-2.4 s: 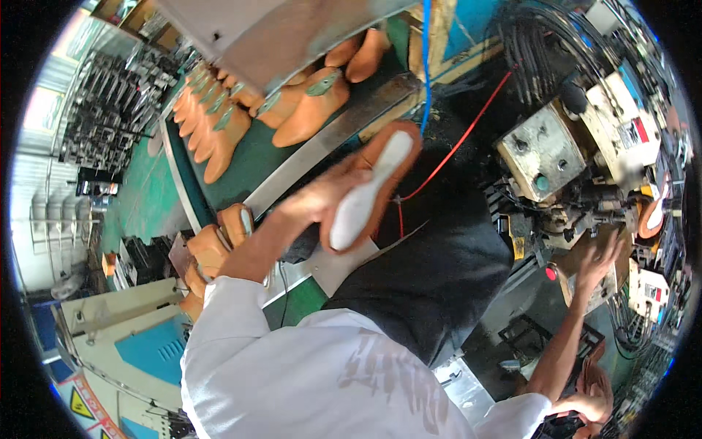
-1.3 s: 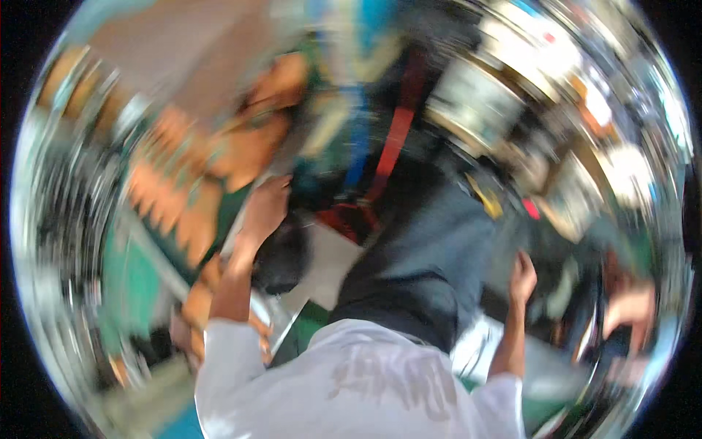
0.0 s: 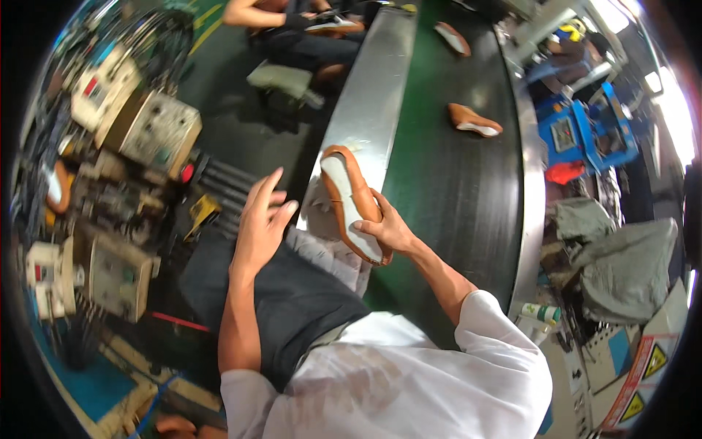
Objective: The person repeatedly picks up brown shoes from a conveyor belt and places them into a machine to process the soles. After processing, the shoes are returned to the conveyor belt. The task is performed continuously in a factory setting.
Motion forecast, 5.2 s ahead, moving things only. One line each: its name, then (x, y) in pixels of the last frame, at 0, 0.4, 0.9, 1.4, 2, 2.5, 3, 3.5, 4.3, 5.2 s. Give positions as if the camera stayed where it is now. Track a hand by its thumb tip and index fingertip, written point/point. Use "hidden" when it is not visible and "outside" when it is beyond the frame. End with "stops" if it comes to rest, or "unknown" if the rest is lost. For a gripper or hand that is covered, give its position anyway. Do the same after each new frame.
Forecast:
brown boot with white insole: (57, 187) (57, 187) (57, 187) (57, 187) (91, 192) (100, 299) (129, 318) (130, 273) (167, 353) outside
brown boot with white insole: (354, 205) (196, 259) (219, 330) (205, 329) (165, 188) (84, 184) (80, 190) (73, 181) (63, 167) (63, 167)
left hand: (288, 207)/(281, 175) (172, 284)/(154, 269) (183, 335)/(183, 319) (182, 322)/(185, 313) (86, 189)/(90, 186) (118, 325)/(123, 295) (156, 336)/(153, 312) (190, 307)/(145, 300) (226, 345)/(179, 335) outside
right hand: (356, 227)/(373, 190) (249, 286)/(225, 226) (268, 309)/(221, 279) (238, 342)/(191, 323) (208, 224)/(171, 204) (113, 205)/(85, 196) (108, 214)/(84, 204) (72, 198)/(58, 185) (132, 311)/(135, 308) (198, 405)/(193, 394)

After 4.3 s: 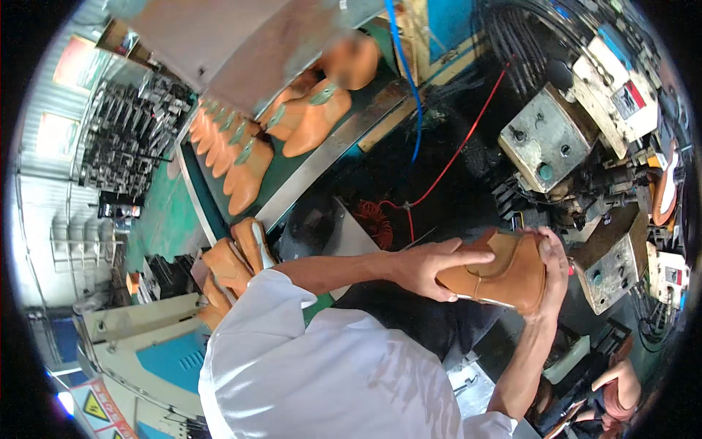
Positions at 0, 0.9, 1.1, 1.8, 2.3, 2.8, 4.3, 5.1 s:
brown boot with white insole: (499, 271) (191, 206) (198, 215) (201, 204) stops
brown boot with white insole: (666, 189) (666, 189) (666, 189) (666, 189) (666, 189) (666, 189) (666, 189) (537, 310)
left hand: (450, 298)/(489, 251) (202, 209)/(187, 192) (212, 224)/(205, 203) (225, 181)/(230, 168) (470, 325)/(479, 325) (454, 354)/(455, 355) (619, 198)/(613, 185) (486, 293)/(538, 296)
right hand: (552, 247)/(542, 223) (407, 212)/(415, 195) (446, 223)/(455, 209) (464, 270)/(471, 257) (448, 401)/(451, 399) (350, 388)/(346, 399) (550, 247)/(563, 240) (572, 353)/(600, 297)

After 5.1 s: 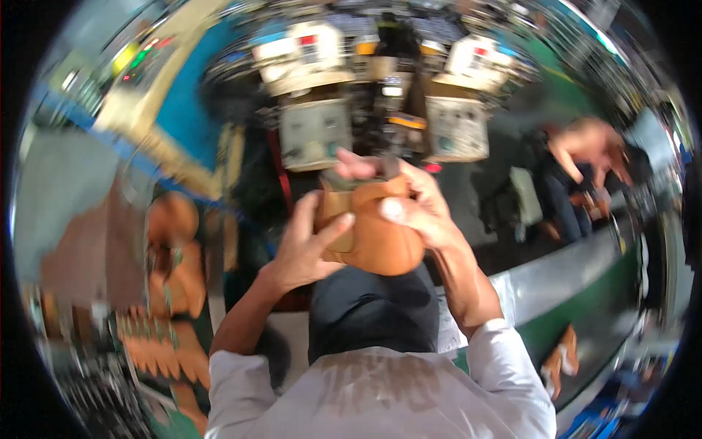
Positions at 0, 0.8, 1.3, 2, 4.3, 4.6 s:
brown boot with white insole: (371, 223) (175, 400) (205, 408) (200, 398) hidden hidden
left hand: (351, 256)/(354, 218) (199, 408)/(165, 395) (224, 412)/(200, 407) (209, 406)/(186, 402) (409, 283)/(415, 280) (419, 274)/(424, 272)
right hand: (384, 208)/(360, 167) (325, 240)/(321, 236) (337, 241)/(339, 238) (349, 242)/(350, 239) (399, 426)/(403, 426) (466, 427)/(469, 433)

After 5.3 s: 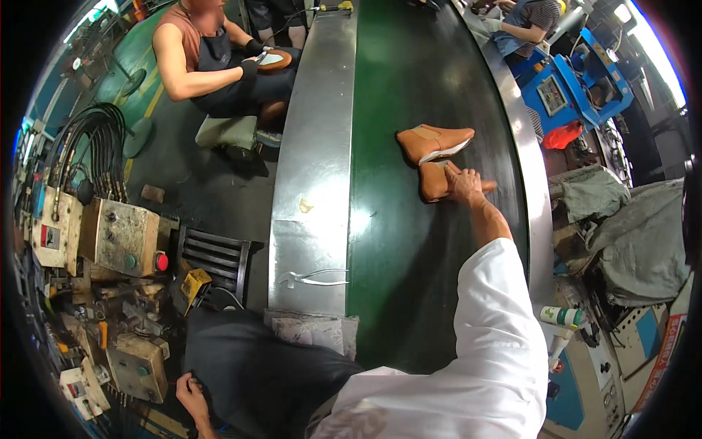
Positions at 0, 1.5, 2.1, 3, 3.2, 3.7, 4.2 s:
brown boot with white insole: (448, 182) (175, 412) (209, 423) outside outside (219, 402) (122, 391)
left hand: (188, 380)/(189, 375) (196, 434)/(164, 426) (184, 431)/(179, 412) outside/(198, 431) (189, 429)/(192, 419) (229, 378)/(225, 374) (170, 316)/(173, 323)
right hand: (450, 190)/(448, 167) (240, 388)/(194, 357) (250, 387)/(207, 372) outside/(208, 420) (207, 433)/(205, 412) (237, 417)/(205, 414) (194, 380)/(158, 366)

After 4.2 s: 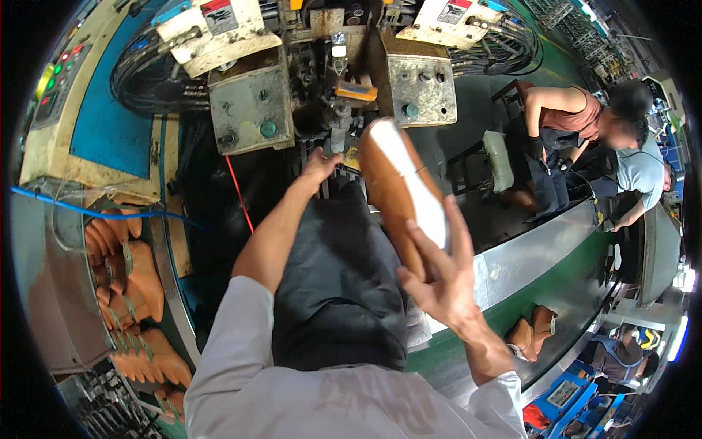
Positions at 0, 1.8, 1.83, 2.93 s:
brown boot with white insole: (404, 198) (334, 2) outside outside
left hand: (339, 153)/(321, 151) (312, 207)/(312, 198) (312, 207)/(313, 198) (289, 184)/(289, 177)
right hand: (406, 272)/(412, 227) (311, 28)/outside (312, 27)/outside (462, 375)/(477, 368)

